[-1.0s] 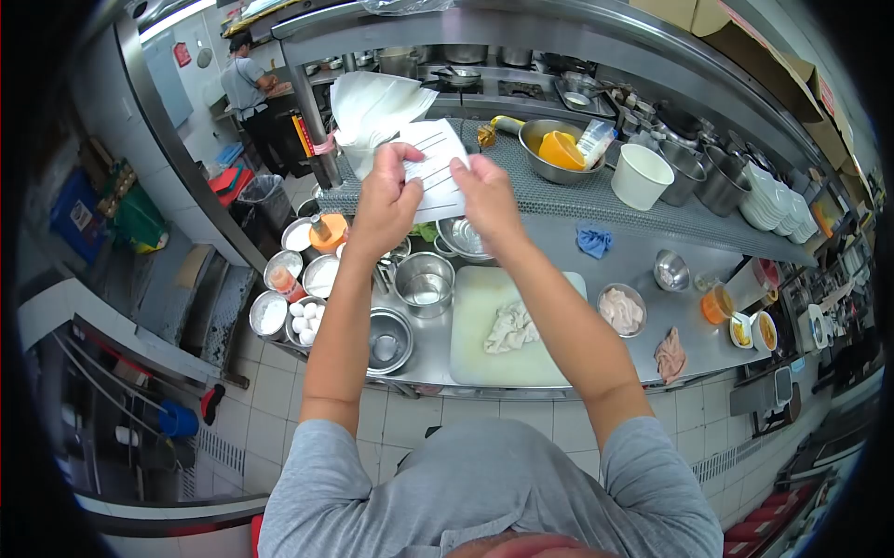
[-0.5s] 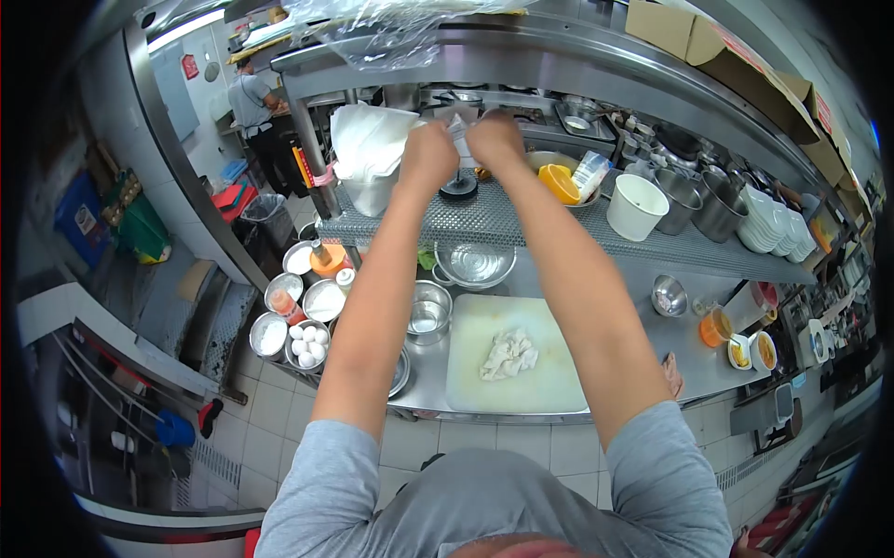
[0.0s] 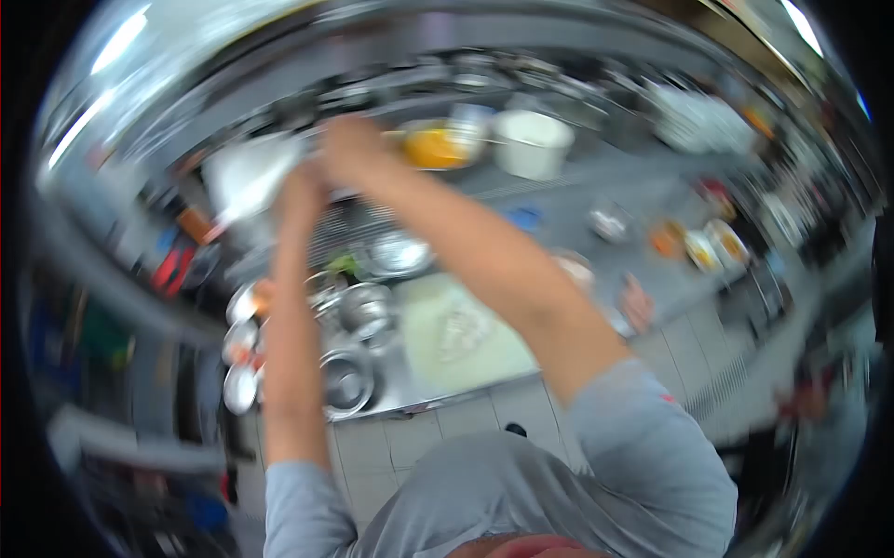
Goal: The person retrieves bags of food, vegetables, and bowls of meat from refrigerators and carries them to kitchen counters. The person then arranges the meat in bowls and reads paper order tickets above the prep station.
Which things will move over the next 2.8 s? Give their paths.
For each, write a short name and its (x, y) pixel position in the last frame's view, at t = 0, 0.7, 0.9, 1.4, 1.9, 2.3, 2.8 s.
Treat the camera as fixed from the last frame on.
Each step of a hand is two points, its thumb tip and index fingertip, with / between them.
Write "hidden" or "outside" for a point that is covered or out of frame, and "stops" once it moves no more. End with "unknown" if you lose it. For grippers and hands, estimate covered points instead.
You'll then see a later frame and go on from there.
left hand: (318, 180)/(314, 178) (519, 435)/(544, 420) (549, 482)/(571, 471) (654, 557)/(658, 554) (709, 500)/(704, 507) (776, 453)/(775, 461) (799, 403)/(796, 406)
right hand: (318, 169)/(329, 156) (501, 542)/(508, 542) (493, 554)/(483, 546) outside (717, 525)/(723, 516) (782, 447)/(779, 447) (795, 402)/(794, 401)

